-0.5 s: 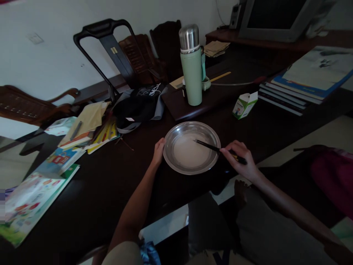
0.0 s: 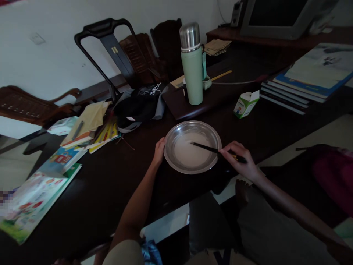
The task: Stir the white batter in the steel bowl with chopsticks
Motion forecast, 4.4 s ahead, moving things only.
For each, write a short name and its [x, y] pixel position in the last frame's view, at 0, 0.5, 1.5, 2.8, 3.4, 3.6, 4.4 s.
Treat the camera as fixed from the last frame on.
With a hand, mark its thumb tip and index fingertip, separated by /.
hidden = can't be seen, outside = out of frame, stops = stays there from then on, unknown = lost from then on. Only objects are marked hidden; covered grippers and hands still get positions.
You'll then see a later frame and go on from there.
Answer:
pair of black chopsticks: [219, 152] [214, 152] [214, 155] [229, 149] [230, 152] [221, 160] [214, 153]
right hand: [220, 153]/[223, 157] [216, 155]/[218, 158] [218, 156]/[220, 161] [230, 146]/[232, 153] [232, 148]/[234, 156] [226, 156]/[226, 163] [216, 155]/[218, 159]

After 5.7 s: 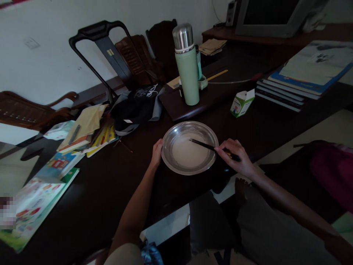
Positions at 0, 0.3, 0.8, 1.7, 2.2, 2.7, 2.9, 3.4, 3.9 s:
pair of black chopsticks: [216, 149] [227, 157] [230, 153] [212, 152] [215, 158] [227, 154] [215, 157] [226, 157] [232, 154]
right hand: [216, 151]/[219, 155] [230, 149]/[228, 159] [233, 146]/[229, 155] [214, 154]/[215, 158] [220, 154]/[218, 160] [229, 151]/[231, 159] [218, 155]/[219, 161] [228, 148]/[226, 159] [235, 144]/[232, 156]

